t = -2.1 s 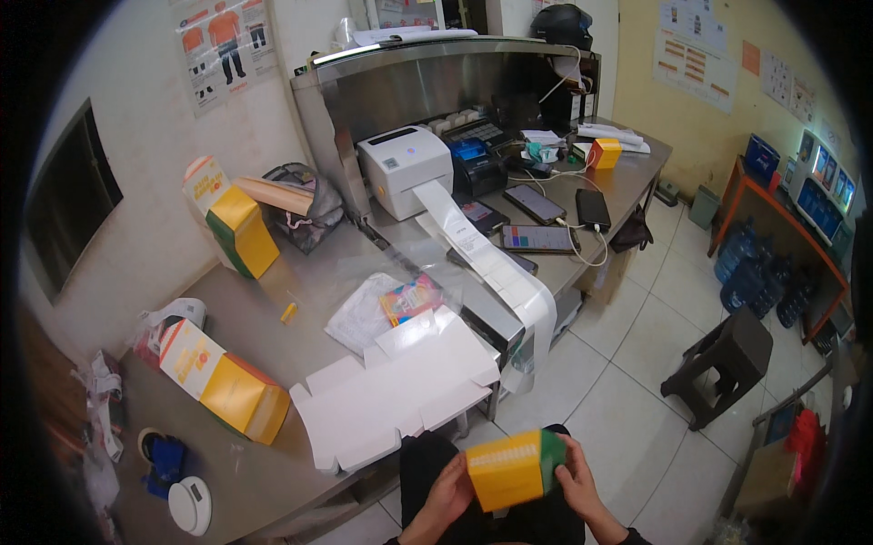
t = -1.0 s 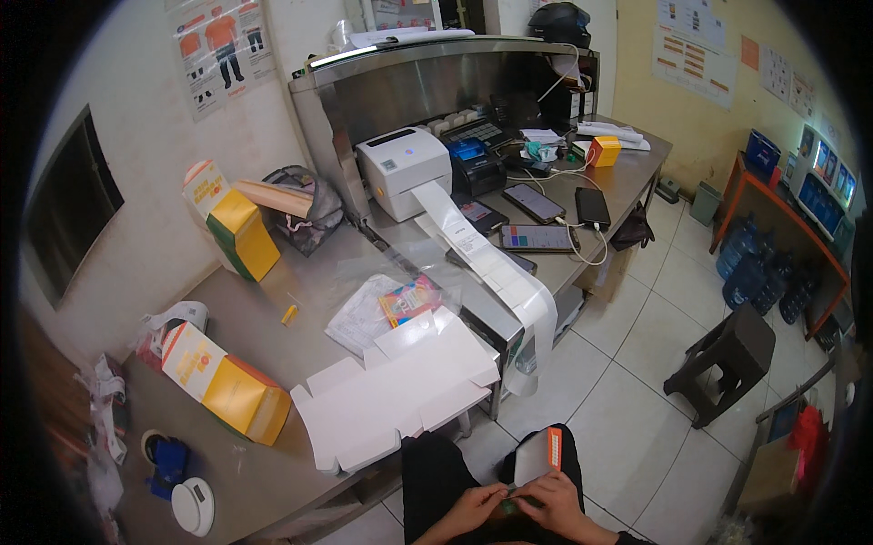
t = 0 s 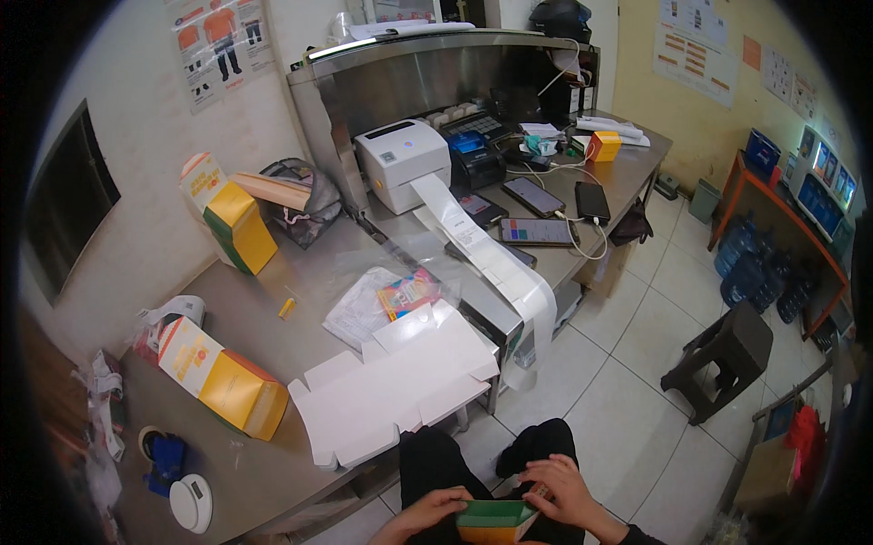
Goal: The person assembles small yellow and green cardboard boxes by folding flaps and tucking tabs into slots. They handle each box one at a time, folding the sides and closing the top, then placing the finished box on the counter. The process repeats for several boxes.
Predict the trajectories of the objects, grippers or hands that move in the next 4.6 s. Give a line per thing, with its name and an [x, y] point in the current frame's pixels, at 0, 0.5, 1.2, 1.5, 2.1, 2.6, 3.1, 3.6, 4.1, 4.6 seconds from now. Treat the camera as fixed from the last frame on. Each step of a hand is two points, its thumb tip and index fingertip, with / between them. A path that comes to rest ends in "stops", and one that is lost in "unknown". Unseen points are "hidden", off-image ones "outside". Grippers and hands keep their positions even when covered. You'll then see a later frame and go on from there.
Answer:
yellow and green cardboard box: [499, 519] [503, 520] [529, 497] [532, 499] [518, 511] [500, 468] [517, 469] [503, 491] [498, 513] [445, 471]
left hand: [469, 506]/[478, 507] [505, 512]/[510, 499] [520, 506]/[528, 496] [515, 510]/[526, 504] [534, 527]/[539, 523] [493, 491]/[498, 483] [495, 492]/[482, 453] [483, 471]/[484, 462] [486, 479]/[496, 466] [414, 464]/[413, 446]
right hand: [528, 493]/[526, 483] [521, 499]/[520, 499] [527, 496]/[525, 496] [530, 502]/[522, 496] [523, 533]/[507, 526] [563, 452]/[572, 433] [531, 452]/[535, 445] [521, 472]/[527, 455] [514, 473]/[509, 470] [467, 456]/[466, 446]

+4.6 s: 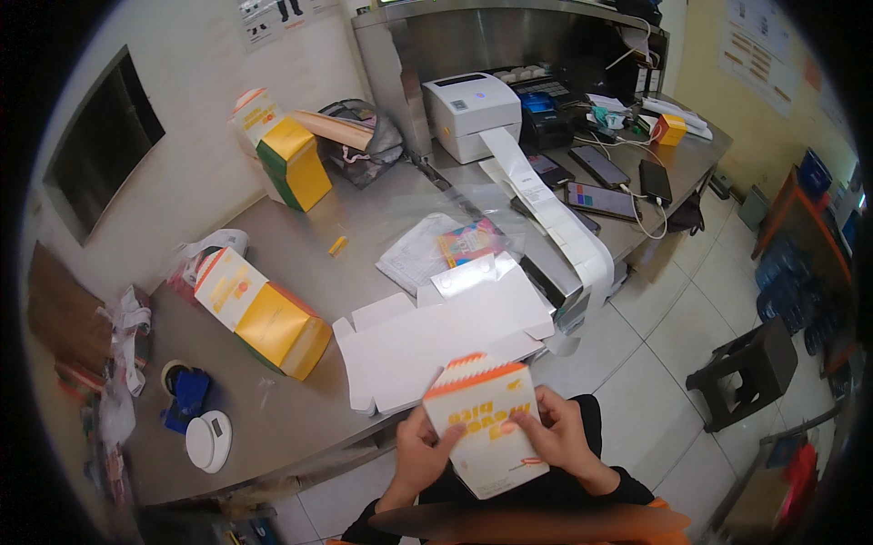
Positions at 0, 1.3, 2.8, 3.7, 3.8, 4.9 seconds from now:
yellow and green cardboard box: [487, 429] [252, 290] [270, 313] [262, 296] [261, 296] [238, 294]
flat cardboard box blank with white inside: [441, 337] [441, 337] [441, 337] [444, 339] [444, 339] [560, 414]
left hand: [457, 418]/[459, 399] [261, 314]/[253, 312] [286, 307]/[274, 279] [267, 299]/[262, 274] [265, 300]/[260, 274] [554, 465]/[543, 474]
right hand: [512, 416]/[511, 405] [257, 290]/[268, 277] [256, 350]/[250, 319] [413, 413]/[399, 385] [413, 412]/[399, 385] [573, 486]/[574, 495]

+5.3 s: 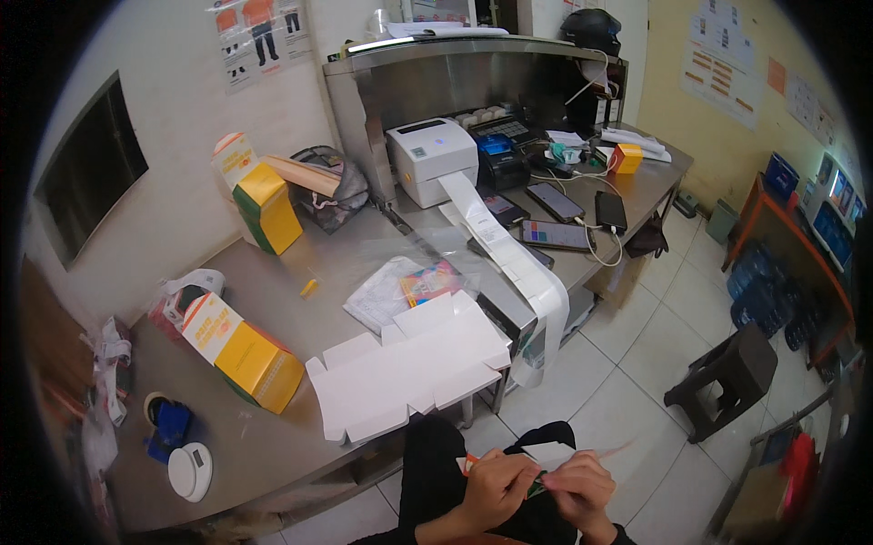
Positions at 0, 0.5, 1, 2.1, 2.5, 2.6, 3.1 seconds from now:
flat cardboard box blank with white inside: [543, 465] [519, 465] [476, 469] [505, 471] [524, 453] [527, 458] [533, 453]
left hand: [539, 470]/[535, 471] [494, 460]/[498, 465] [511, 484]/[516, 450] [466, 450]/[466, 419] [512, 468]/[512, 458] [513, 468]/[511, 461] [511, 478]/[517, 475]
right hand: [543, 479]/[548, 483] [501, 472]/[500, 467] [489, 486]/[483, 468] [534, 482]/[527, 473] [527, 472]/[526, 461] [527, 473]/[529, 464] [524, 482]/[528, 475]

